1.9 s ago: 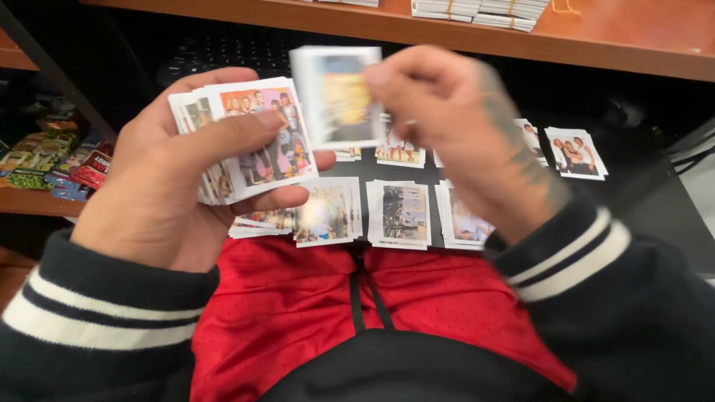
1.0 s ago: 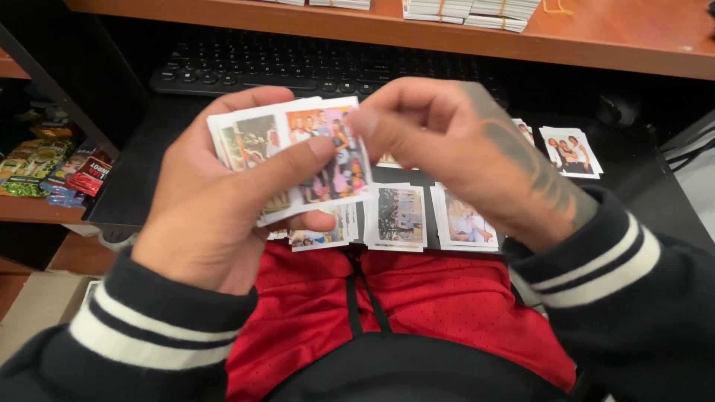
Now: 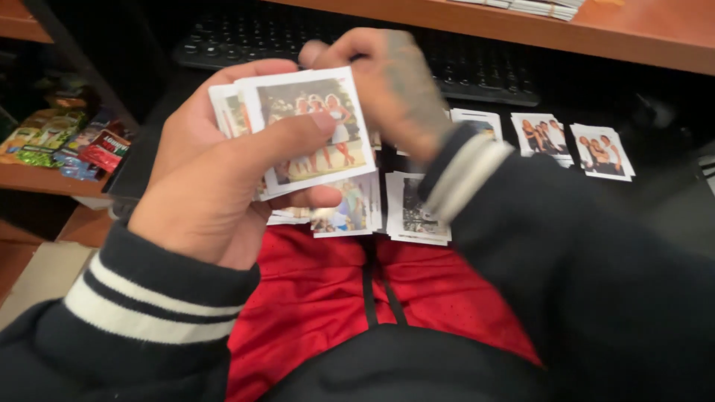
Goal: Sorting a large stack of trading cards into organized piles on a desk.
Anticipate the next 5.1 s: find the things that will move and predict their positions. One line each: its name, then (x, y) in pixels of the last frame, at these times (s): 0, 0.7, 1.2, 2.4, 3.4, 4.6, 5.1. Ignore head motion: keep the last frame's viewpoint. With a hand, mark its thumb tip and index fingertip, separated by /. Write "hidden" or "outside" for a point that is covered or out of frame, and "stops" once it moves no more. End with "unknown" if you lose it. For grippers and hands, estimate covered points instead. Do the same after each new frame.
stack of trading cards: (290, 134) (334, 151) (357, 171) (389, 185) (388, 190) (390, 196) (397, 200)
white dresses card: (311, 128) (421, 131) (433, 127) stops
kissing couple card: hidden (367, 152) (499, 131) (494, 216) stops
black and white outfits group card: hidden hidden (377, 170) (440, 185) (602, 155) stops
trio portrait card: hidden hidden hidden (397, 170) (419, 190) (683, 107) (679, 125)
left hand: (332, 120)/(293, 79) (384, 142)/(343, 101) (393, 164)/(367, 114) (451, 182)/(406, 126) (430, 180)/(399, 129) (431, 192)/(404, 140) (433, 199)/(415, 148)
right hand: (307, 63)/(319, 81) (425, 127)/(436, 81) (514, 124)/(519, 77) (459, 165)/(463, 182) (612, 143)/(634, 121) (695, 108)/(704, 84) (694, 127)/(699, 101)

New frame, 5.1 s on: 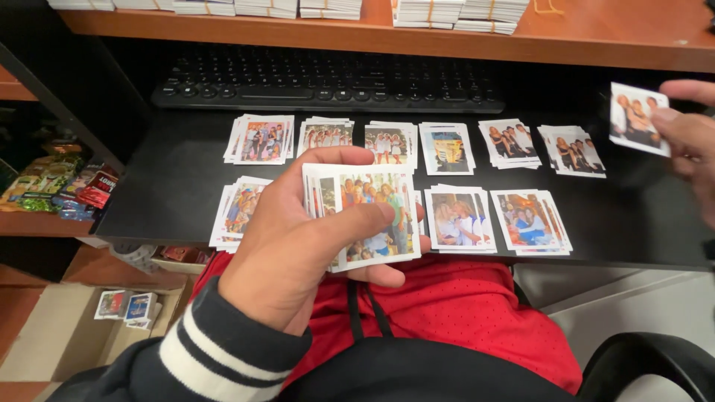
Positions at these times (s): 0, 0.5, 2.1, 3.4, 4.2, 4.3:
stack of trading cards: (360, 216) (362, 216) (361, 215) (229, 151) (279, 179) (274, 177)
black and white outfits group card: (577, 152) (577, 152) (700, 178) (505, 142) stops
trio portrait card: (640, 118) (571, 145) stops
blue and green group card: (374, 216) (378, 216) (377, 217) (354, 173) (313, 240) (313, 240)
kissing couple card: hidden hidden hidden (257, 143) (385, 144) (427, 137)
left hand: (389, 212)/(374, 164) (392, 208)/(375, 164) (389, 209)/(370, 162) (269, 147)/(229, 102) (313, 158)/(286, 133) (302, 161)/(277, 133)
right hand: (660, 118)/(662, 93) (602, 159)/(614, 129) (669, 164)/(694, 138) (361, 162)/(371, 138) (402, 139)/(407, 127) (443, 134)/(443, 93)

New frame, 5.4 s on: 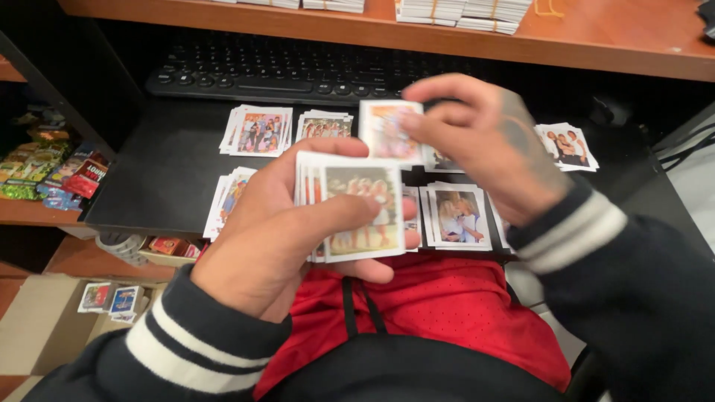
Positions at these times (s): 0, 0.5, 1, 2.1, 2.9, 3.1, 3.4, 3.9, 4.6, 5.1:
stack of trading cards: (349, 208) (307, 162) (342, 198) (331, 192) (344, 193) (349, 194) (341, 200) (356, 198) (324, 187) (325, 187)
pink and orange group card: (392, 132) (335, 130) (263, 127) stops
white dresses card: (362, 210) (296, 162) (419, 141) (393, 138) stops
black and white outfits group card: hidden hidden (357, 200) (450, 146) hidden hidden hidden (514, 138) stops
couple in blue card: hidden hidden hidden (348, 191) (373, 190) (384, 191) (400, 189) (530, 220) stops
gray-toned group card: hidden hidden hidden hidden hidden hidden (345, 196) (393, 195) (447, 180) (401, 237)
left hand: (377, 206)/(365, 156) (335, 156)/(316, 103) (378, 182)/(354, 147) (360, 175)/(339, 142) (382, 181)/(348, 139) (387, 180)/(351, 140) (395, 188)/(358, 146) (381, 188)/(358, 145) (357, 180)/(335, 136) (358, 173)/(335, 136)
right hand: (400, 125)/(403, 102) (276, 78)/(291, 105) (438, 142)/(444, 131) (461, 134)/(469, 108) (456, 120)/(450, 129) (397, 167)/(404, 184) (415, 181)/(408, 148) (537, 215)/(538, 184) (453, 163)/(453, 128) (430, 171)/(434, 170)

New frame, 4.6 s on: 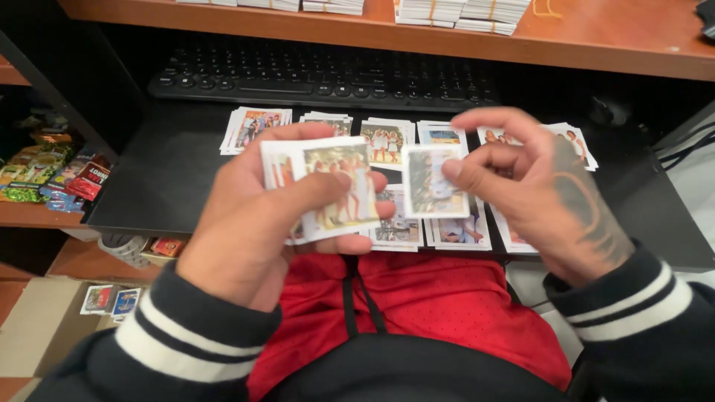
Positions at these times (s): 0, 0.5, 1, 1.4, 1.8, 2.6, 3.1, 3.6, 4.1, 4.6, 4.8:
stack of trading cards: (320, 190) (320, 189) (325, 191) (338, 199) (344, 204) (351, 206) (333, 200) (331, 193) (328, 189) (302, 177) (272, 168)
gray-toned group card: (436, 181) (378, 231) stops
white dresses card: (337, 186) (342, 186) (347, 188) (364, 199) (373, 204) (379, 204) (392, 184) (435, 147) (446, 136) (442, 128) (442, 120)
yellow and blue card: hidden hidden hidden hidden hidden hidden (335, 175) (356, 188) (353, 181) (327, 171) (294, 160)
left hand: (352, 183)/(330, 140) (352, 176)/(330, 140) (357, 183)/(337, 142) (369, 187)/(344, 145) (381, 190)/(355, 153) (385, 194)/(358, 153) (375, 173)/(346, 145) (365, 173)/(337, 142) (360, 172)/(330, 138) (339, 165)/(305, 135) (303, 154)/(269, 123)
right hand: (447, 166)/(447, 131) (425, 174)/(430, 172) (381, 109)/(393, 109) (378, 167)/(387, 195) (382, 178)/(400, 197) (387, 181)/(406, 203) (400, 162)/(417, 190) (446, 131)/(457, 162) (461, 121)/(468, 146) (452, 111)/(467, 145) (452, 106)/(461, 126)

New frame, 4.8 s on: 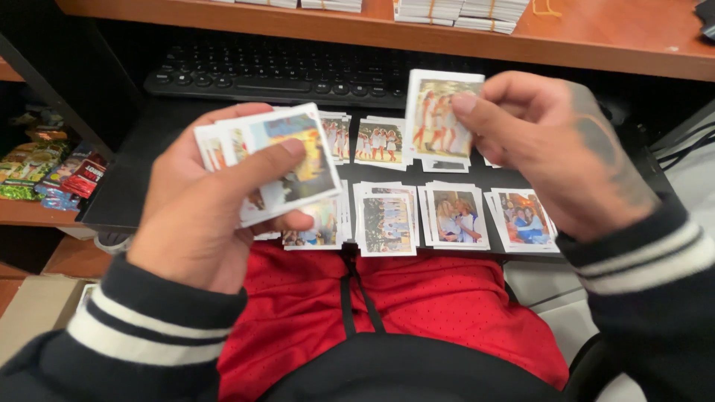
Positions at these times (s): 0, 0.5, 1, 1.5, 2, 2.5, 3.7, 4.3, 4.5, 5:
stack of trading cards: (270, 164) (261, 164) (312, 187) (328, 186) (302, 180) (134, 128) (279, 174) (270, 168) (272, 173) (291, 174)
white dresses card: (444, 116) (329, 142) (306, 131) stops
yellow and blue card: (294, 156) (274, 161) (447, 118) (428, 151) stops
colorful crowd card: hidden hidden (330, 184) (358, 179) (383, 159) (268, 194) hidden hidden hidden hidden
pink and orange group card: hidden hidden hidden hidden (322, 178) (172, 117) (295, 101) (277, 110) (270, 114) (247, 125)
colorful crowd card: hidden hidden hidden hidden hidden hidden (299, 170) (285, 166) (309, 168) (368, 142)
blue and green group card: hidden hidden hidden hidden hidden hidden hidden (217, 162) (244, 164) (299, 171)
left hand: (302, 150)/(267, 119) (294, 151)/(262, 119) (341, 173)/(320, 136) (361, 171)/(330, 133) (331, 163)/(314, 129) (171, 106)/(131, 79) (316, 153)/(292, 119) (302, 148)/(269, 117) (315, 148)/(282, 124) (305, 158)/(296, 125)
right hand: (454, 103)/(463, 122) (312, 123)/(328, 102) (466, 119)/(466, 84) (417, 116)/(396, 137) (390, 148)/(403, 156) (261, 184)/(285, 160) (298, 108)/(312, 96) (320, 40)/(303, 107) (329, 147)/(341, 159) (384, 135)/(401, 144)

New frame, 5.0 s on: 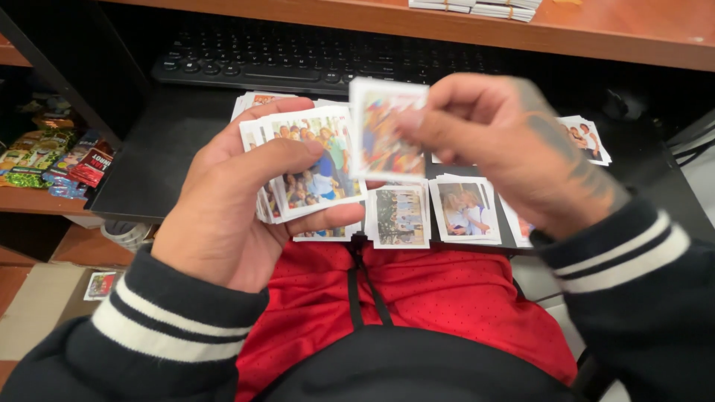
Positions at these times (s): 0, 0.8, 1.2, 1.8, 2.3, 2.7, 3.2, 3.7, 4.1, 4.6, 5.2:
stack of trading cards: (304, 164) (121, 110) (203, 125) (235, 149) (311, 181) (318, 179) (318, 181) (297, 161) (285, 155) (241, 145) (281, 167)
colorful crowd card: (388, 131) (232, 195) (245, 218) (245, 218) (245, 218) (245, 218) (245, 218) (245, 218) (245, 218) (245, 218) hidden
blue and green group card: (316, 160) (144, 97) (230, 116) (318, 210) hidden hidden hidden (316, 230) (316, 230) (316, 230) hidden
yellow and blue card: hidden hidden hidden (260, 143) (413, 139) (450, 139) (446, 136) (439, 130) hidden hidden hidden
pink and orange group card: hidden hidden hidden hidden (325, 179) (337, 175) (404, 137) (272, 87) (270, 90) (266, 95) (260, 104)
blue and green group card: hidden hidden hidden hidden hidden hidden (329, 179) (315, 156) (306, 152) (352, 177) (316, 228)
kissing couple card: hidden hidden hidden hidden hidden hidden hidden hidden hidden (263, 140) (329, 151)
left hand: (319, 147)/(309, 113) (150, 88)/(120, 59) (233, 108)/(196, 71) (267, 137)/(238, 93) (346, 164)/(322, 131) (346, 168)/(330, 133) (345, 176)/(335, 134) (328, 149)/(295, 108) (313, 142)/(284, 101) (272, 137)/(245, 95) (327, 156)/(287, 115)
right hand: (399, 126)/(416, 135) (235, 185)/(257, 157) (314, 75)/(307, 118) (323, 198)/(340, 175) (428, 131)/(438, 108) (453, 130)/(467, 105) (415, 136)/(417, 130) (275, 99)/(290, 75) (300, 33)/(302, 83) (362, 173)/(364, 144) (337, 143)/(345, 145)

